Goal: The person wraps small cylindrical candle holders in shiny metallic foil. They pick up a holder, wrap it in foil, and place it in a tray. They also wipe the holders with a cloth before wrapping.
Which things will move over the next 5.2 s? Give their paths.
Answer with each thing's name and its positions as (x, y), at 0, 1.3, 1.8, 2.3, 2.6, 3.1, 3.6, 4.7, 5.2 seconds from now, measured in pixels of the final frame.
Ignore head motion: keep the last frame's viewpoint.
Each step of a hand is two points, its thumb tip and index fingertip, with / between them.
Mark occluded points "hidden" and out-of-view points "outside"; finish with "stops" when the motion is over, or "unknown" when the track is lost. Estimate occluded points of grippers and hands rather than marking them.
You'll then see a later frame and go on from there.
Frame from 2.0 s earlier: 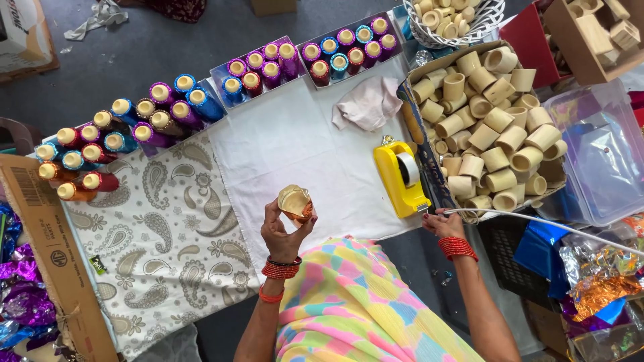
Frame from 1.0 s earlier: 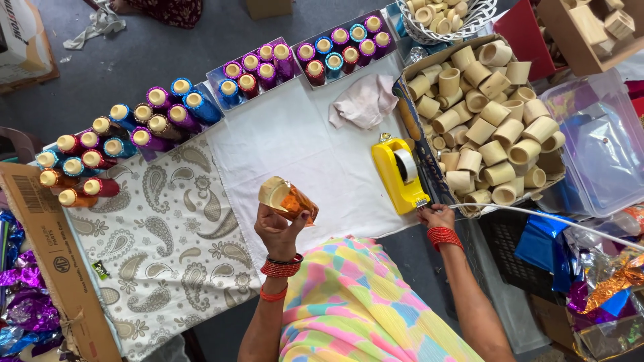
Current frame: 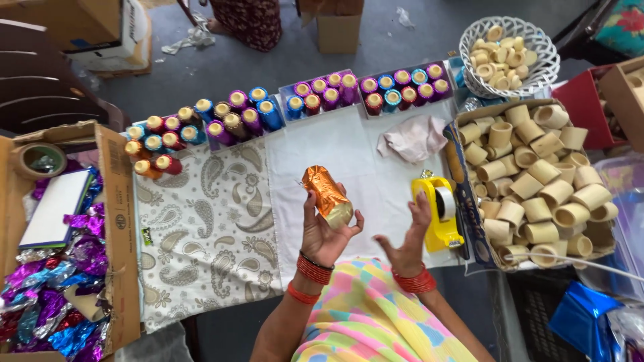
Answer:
orange foil-wrapped candle holder: (327, 196) (337, 192) (339, 202) (338, 202) (339, 202) (337, 199) (332, 198) stops
left hand: (311, 195)/(326, 183) (329, 200)/(340, 182) (334, 208)/(338, 201) (335, 208)/(338, 203) (335, 208)/(340, 202) (332, 207)/(335, 204) (323, 206)/(329, 201) (332, 205)/(339, 201) (330, 205)/(336, 200)
right hand: (372, 235)/(411, 203) (349, 209)/(376, 155) (350, 217)/(379, 159) (349, 219)/(375, 162) (348, 219)/(376, 163) (346, 216)/(373, 167) (354, 212)/(368, 183) (367, 220)/(353, 207) (368, 220)/(352, 209)

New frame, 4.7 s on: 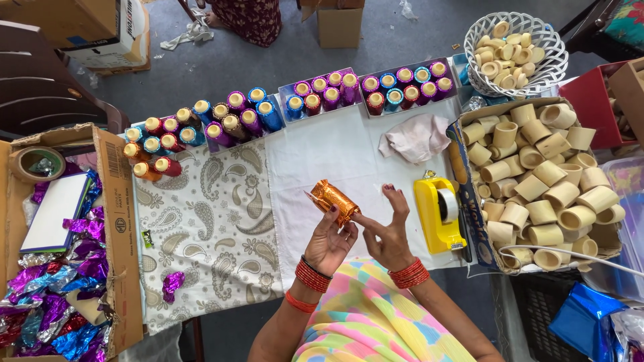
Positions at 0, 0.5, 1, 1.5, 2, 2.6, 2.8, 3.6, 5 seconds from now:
orange foil-wrapped candle holder: (334, 202) (334, 203) (340, 206) (344, 207) (350, 211) (352, 214) (351, 213) (345, 207) (348, 208)
left hand: (333, 212)/(340, 207) (332, 211)/(338, 206) (337, 215)/(344, 209) (340, 213)/(346, 212) (350, 219)/(356, 216) (354, 223)/(357, 219) (351, 223)/(354, 218) (345, 216)/(349, 210) (355, 222)/(350, 206)
right hand: (369, 227)/(355, 215) (371, 227)/(355, 217) (367, 226)/(361, 222) (367, 226)/(363, 221) (365, 229)/(374, 192) (368, 229)/(371, 185) (367, 238)/(377, 187) (365, 238)/(371, 214) (370, 225)/(399, 198)

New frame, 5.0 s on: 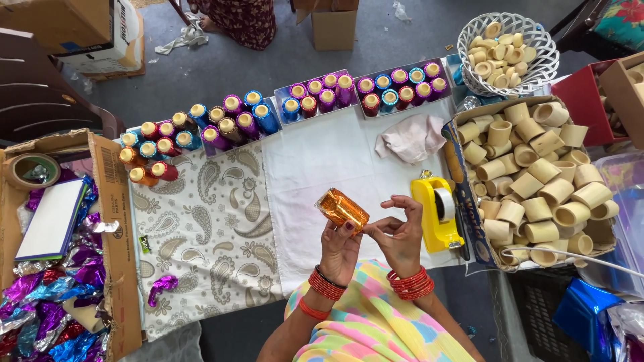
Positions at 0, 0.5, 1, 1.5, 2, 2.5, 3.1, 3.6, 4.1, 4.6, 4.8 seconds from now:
orange foil-wrapped candle holder: (343, 210) (349, 212) (349, 209) (354, 217) (360, 215) stops
left hand: (350, 224)/(346, 208) (347, 222)/(353, 214) (343, 219)/(353, 211) (368, 233)/(343, 206) (373, 235)/(354, 204) (377, 237)/(347, 201) (379, 237)/(354, 216) (376, 235)/(361, 215) (376, 235)/(364, 212) stops
right hand: (365, 227)/(394, 200) (362, 227)/(389, 189) (402, 206)/(393, 184) (357, 250)/(374, 190) (382, 222)/(387, 191) (378, 215)/(386, 187) (380, 216)/(378, 212) (378, 219)/(371, 211) (377, 220)/(371, 210) (378, 223)/(368, 215) (381, 208)/(374, 195)

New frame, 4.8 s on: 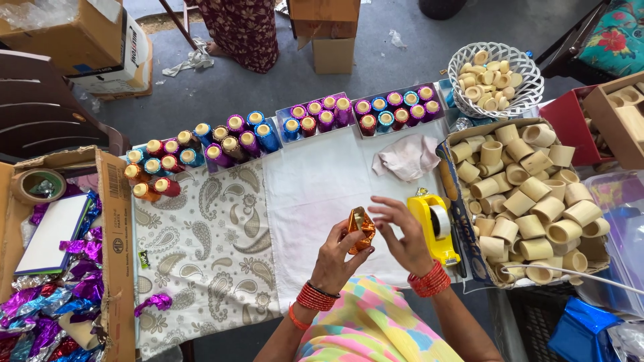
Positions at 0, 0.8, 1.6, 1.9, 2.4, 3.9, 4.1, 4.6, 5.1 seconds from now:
small round wooden cap: hidden hidden hidden hidden hidden (446, 182) (401, 194) (372, 216) (364, 228)
left hand: (371, 249)/(364, 230) (369, 251)/(363, 231) (370, 250)/(370, 229) (375, 242)/(373, 225) (371, 237)/(365, 218) (375, 241)/(369, 223) (369, 245)/(363, 228) (369, 250)/(365, 232) (367, 249)/(343, 225)
right hand: (378, 222)/(372, 209) (364, 251)/(359, 227) (368, 247)/(364, 226) (385, 240)/(370, 220) (486, 191)/(483, 189) (460, 177)/(452, 170) (411, 196)/(401, 181) (374, 232)/(364, 205) (373, 239)/(355, 215)

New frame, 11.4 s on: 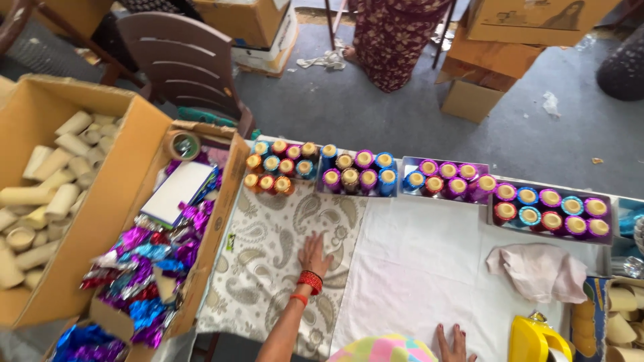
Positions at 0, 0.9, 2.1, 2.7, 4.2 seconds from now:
bare wooden candle holder: hidden hidden (635, 342) (355, 325) hidden
pale pink wiping cloth: (537, 271) (537, 271) (537, 271) (536, 256) (443, 294)
left hand: (332, 253)/(319, 233) (352, 318)/(349, 292) (407, 313)/(404, 296) (355, 296)/(367, 303) (445, 307)/(450, 297)
right hand: (428, 353)/(440, 327) (631, 310)/(635, 309) (622, 344)/(640, 346) (538, 267)/(554, 262) (445, 325)/(462, 297)

